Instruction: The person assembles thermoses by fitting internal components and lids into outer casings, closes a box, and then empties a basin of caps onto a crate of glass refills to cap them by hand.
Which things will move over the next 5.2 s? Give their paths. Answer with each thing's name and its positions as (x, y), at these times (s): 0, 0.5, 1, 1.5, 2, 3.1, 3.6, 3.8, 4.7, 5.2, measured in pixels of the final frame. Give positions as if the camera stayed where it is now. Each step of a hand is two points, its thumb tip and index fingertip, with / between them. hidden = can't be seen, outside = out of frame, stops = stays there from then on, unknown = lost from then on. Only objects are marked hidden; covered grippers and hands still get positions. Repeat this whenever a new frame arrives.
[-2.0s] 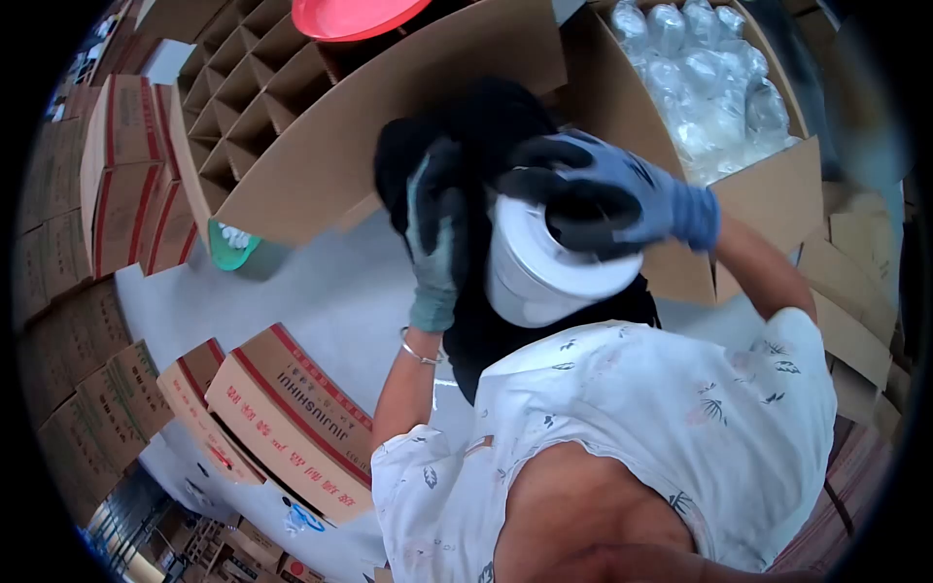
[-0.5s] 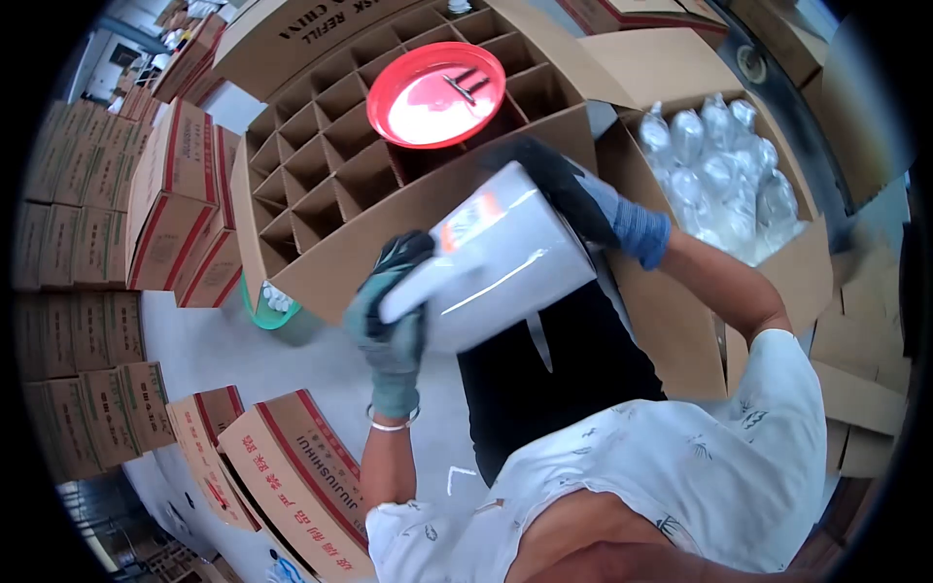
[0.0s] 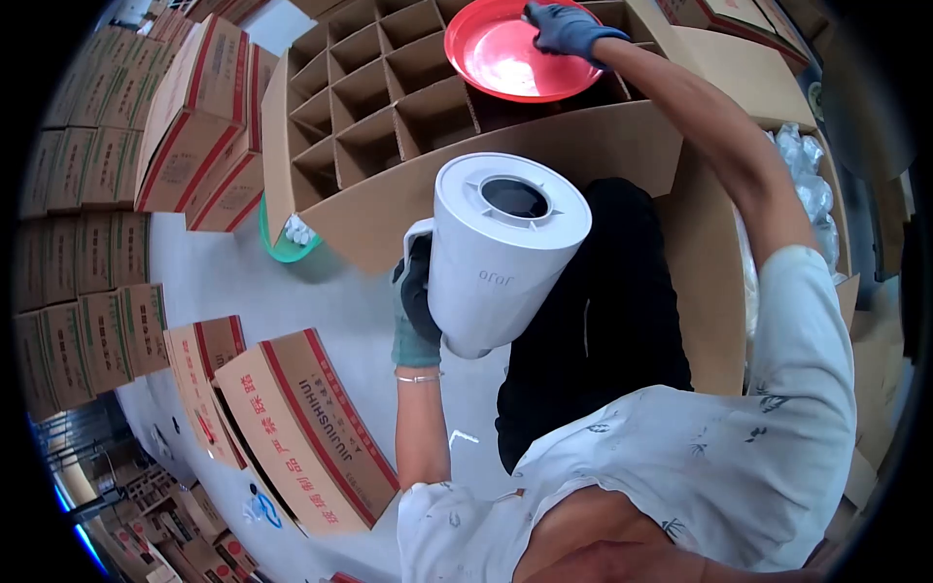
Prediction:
white thermos with orange label: (496, 255) (521, 269) (534, 251) (650, 372) (635, 354) (631, 367) (631, 367) (639, 377) (829, 280) (814, 246)
metal two-pronged wrench: (531, 19) (589, 268) (617, 181) (565, 52) stops
clear plastic bag: hidden hidden hidden (856, 270) (823, 242) (770, 80) (630, 238) (671, 335) (825, 295) (821, 244)
left hand: (430, 260)/(432, 234) (465, 240)/(479, 228) (434, 283)/(427, 254) (656, 386)/(670, 364) (633, 362)/(635, 345) (654, 88)/(647, 75) (535, 317)/(533, 286) (574, 461)/(602, 438) (658, 436)/(681, 408) (770, 283)/(781, 257)
right hand: (531, 37)/(533, 27) (617, 256)/(576, 256) (647, 172)/(620, 177) (754, 128)/(756, 107) (816, 250)/(822, 252) (665, 52)/outside (686, 248)/(705, 214) (673, 365)/(682, 345) (856, 303)/(852, 289) (800, 249)/(805, 256)

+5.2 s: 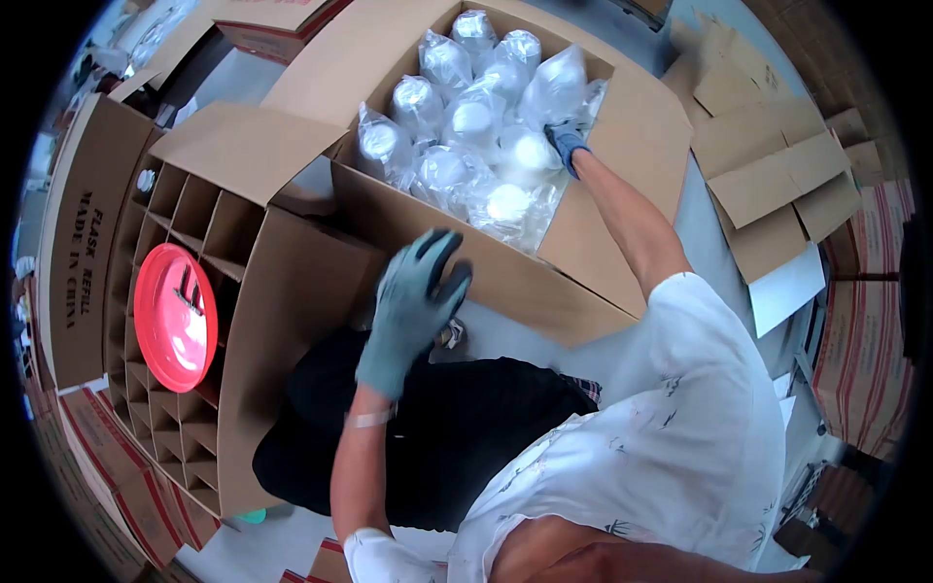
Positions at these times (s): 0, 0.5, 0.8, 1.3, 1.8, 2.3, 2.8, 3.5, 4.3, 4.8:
white thermos casing with handle: hidden (572, 89) (574, 94) (560, 25) (305, 371) (404, 448) (420, 445) (429, 458) (415, 426) (415, 426)
round white base cap with black center: hidden hidden hidden hidden (193, 318) (345, 430) (364, 441) (380, 467) (212, 421) (230, 350)
white cup lid: hidden (566, 68) (570, 74) outside (421, 446) (410, 553) hidden hidden hidden hidden
left hand: (464, 282)/(453, 239) (469, 210)/(453, 168) (471, 207)/(450, 164) (472, 212)/(452, 169) (200, 424)/(205, 369) (312, 459)/(292, 441) (309, 523)/(304, 495) (342, 537)/(282, 498) (217, 470)/(194, 455) (246, 416)/(218, 403)
right hand: (540, 120)/(554, 116) (572, 77)/(580, 84) (562, 92)/(565, 102) (574, 21)/(575, 30) (406, 370)/(369, 340) (357, 517)/(327, 512) (381, 459)/(346, 453) (356, 436)/(321, 404) (233, 463)/(179, 449) (176, 375)/(164, 346)

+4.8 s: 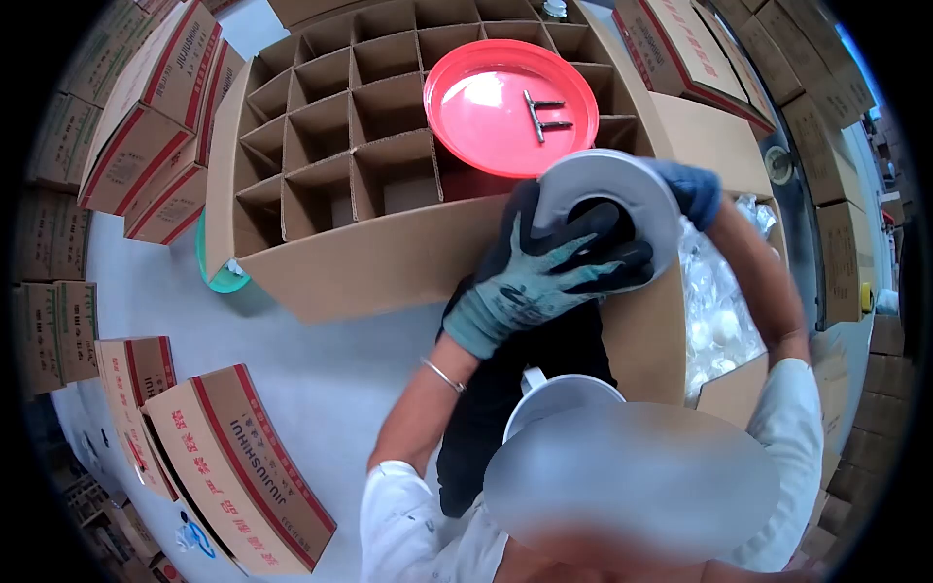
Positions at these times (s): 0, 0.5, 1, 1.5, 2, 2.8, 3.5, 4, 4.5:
white thermos casing with handle: (561, 401) (561, 401) (561, 401) (561, 401) (524, 429) (456, 404) (445, 380) (437, 392) (425, 372)
round white base cap with black center: (605, 219) (492, 116) stops
silver glass flask refill: (555, 17) (544, 5) outside (652, 234) (517, 473) hidden hidden hidden hidden
white cup lid: hidden hidden hidden hidden (612, 484) (650, 468) (594, 492) (594, 492) (574, 435)
small white stopper: (555, 7) hidden hidden hidden hidden hidden (590, 452) (560, 455) (483, 371)
left hand: (586, 278)/(621, 250) (611, 263)/(613, 235) (624, 251)/(624, 222) (643, 322)/(608, 167) (491, 489)/(435, 416) (445, 451)/(426, 413) (452, 431)/(431, 404) (443, 419)/(412, 387) (440, 408)/(412, 373)
right hand: (590, 170)/(565, 127) outside outside (690, 254)/(663, 238) (639, 454)/(647, 413) (639, 498)/(646, 502) (557, 504)/(587, 426) (526, 508)/(550, 436) (576, 459)/(594, 410)

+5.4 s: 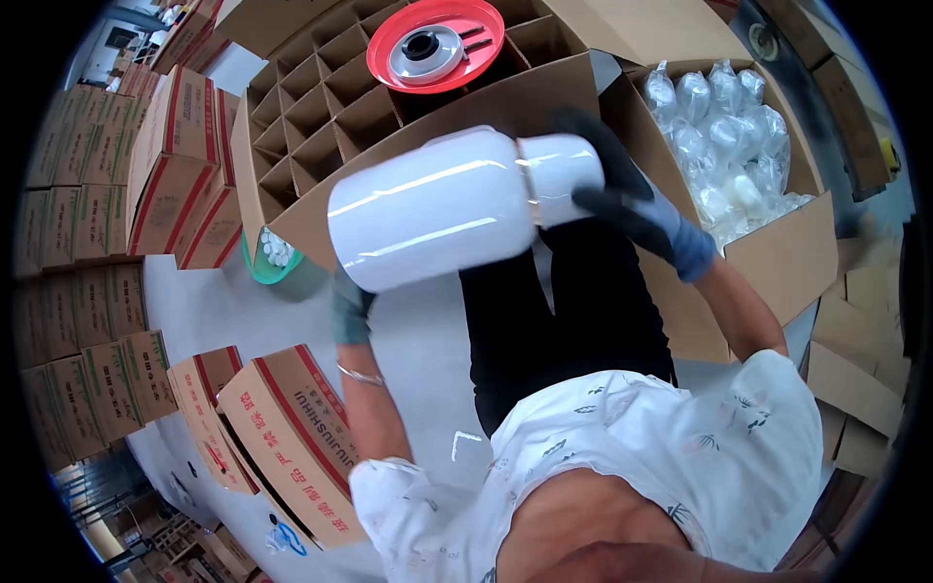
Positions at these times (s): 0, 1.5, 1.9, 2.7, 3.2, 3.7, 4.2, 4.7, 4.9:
white thermos casing with handle: (440, 207) (540, 273) (540, 273) (556, 297) (595, 323) (595, 332) (606, 280) (596, 270) (598, 263)
round white base cap with black center: (424, 54) (396, 70) (517, 110) (525, 234) (646, 307) (658, 297) (684, 249) (690, 244) (687, 237)
white cup lid: (561, 178) (566, 347) (566, 347) (543, 341) (528, 337) (517, 365) (520, 331) (500, 321) (513, 314)
left hand: (387, 264)/(367, 230) (365, 94)/(405, 72) (521, 173)/(507, 109) (533, 280)/(513, 218) (538, 253)/(537, 233) (542, 313)/(548, 298) (542, 277)/(549, 247) (522, 241)/(529, 214) (527, 244)/(532, 212)
right hand: (576, 186)/(563, 124) (441, 74)/(403, 38) (523, 92)/(503, 114) (511, 213)/(488, 203) (654, 296)/(633, 259) (654, 292)/(629, 249) (666, 247)/(648, 192) (699, 272)/(651, 184) (691, 246)/(648, 167)

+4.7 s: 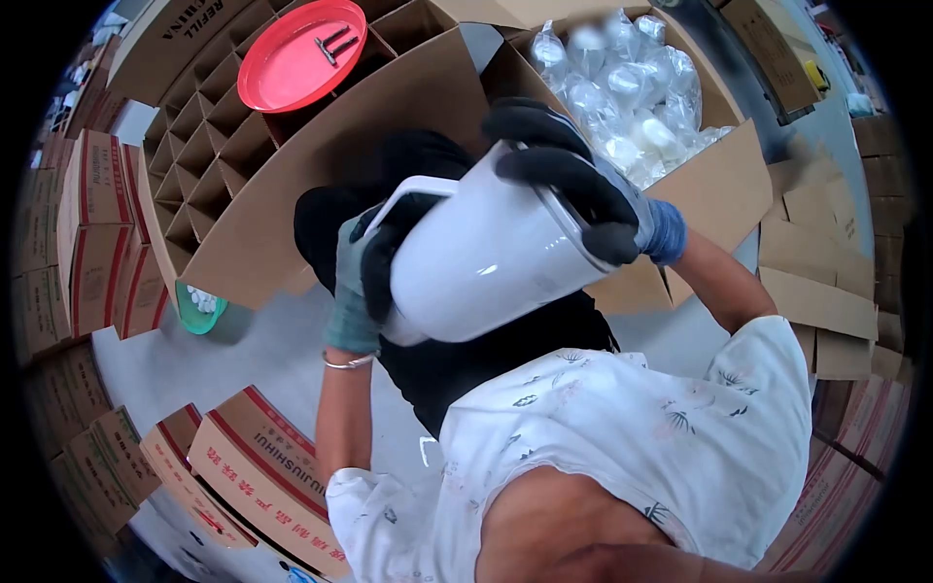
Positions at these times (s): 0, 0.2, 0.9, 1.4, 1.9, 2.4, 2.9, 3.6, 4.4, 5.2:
white thermos casing with handle: (488, 251) (490, 242) (471, 338) (491, 300) (495, 259) (486, 267) (502, 292) (520, 294) (524, 304) (512, 284)
round white base cap with black center: (561, 201) (566, 193) (461, 363) (510, 275) (545, 194) (512, 195) (517, 258) (555, 251) (564, 254) (579, 254)
white cup lid: (399, 326) (407, 317) (431, 355) (443, 374) (435, 353) (442, 366) (455, 365) (463, 374) (461, 393) (435, 367)
left hand: (398, 239)/(401, 209) (397, 242)/(398, 207) (466, 292)/(481, 284) (438, 300)/(438, 279) (416, 270)/(416, 252) (418, 278)/(423, 266) (430, 315)/(430, 296) (438, 312)/(436, 295) (454, 328)/(455, 307) (433, 305)/(431, 276)
right hand: (583, 232)/(506, 144) (573, 203)/(509, 127) (538, 441)/(469, 425) (552, 325)/(463, 244) (582, 147)/(559, 103) (540, 151)/(506, 117) (488, 268)/(464, 238) (528, 230)/(497, 207) (537, 247)/(510, 235) (579, 254)/(537, 204)

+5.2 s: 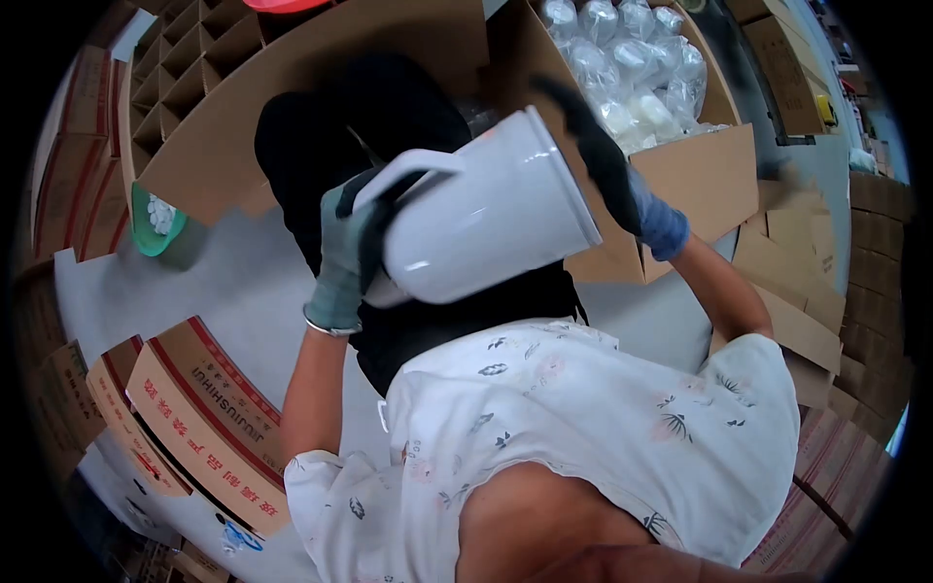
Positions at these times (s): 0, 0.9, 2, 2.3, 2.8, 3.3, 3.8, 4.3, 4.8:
metal two-pronged wrench: outside outside outside outside outside outside (296, 17) (300, 22) (314, 11)
white thermos casing with handle: (481, 211) (473, 141) (353, 63) (281, 126) (267, 150) (278, 145) (293, 138) (293, 145) (266, 120)
round white base cap with black center: (564, 175) (579, 143) outside (284, 43) (251, 81) (282, 91) (318, 85) (318, 101) (308, 51)
white cup lid: (382, 287) (313, 152) (279, 230) (274, 244) (294, 242) hidden hidden hidden hidden
left hand: (391, 207)/(395, 175) (427, 124)/(445, 88) (248, 76)/(252, 47) (233, 152)/(248, 134) (231, 177)/(251, 159) (227, 161)/(240, 146) (224, 145)/(236, 131) (221, 146)/(236, 132) (184, 174)/(185, 156)
right hand: (569, 156)/(527, 111) (558, 94)/(522, 68) outside outside outside outside (310, 16)/(296, 1) (287, 25)/(280, 6) (285, 10)/(291, 16)

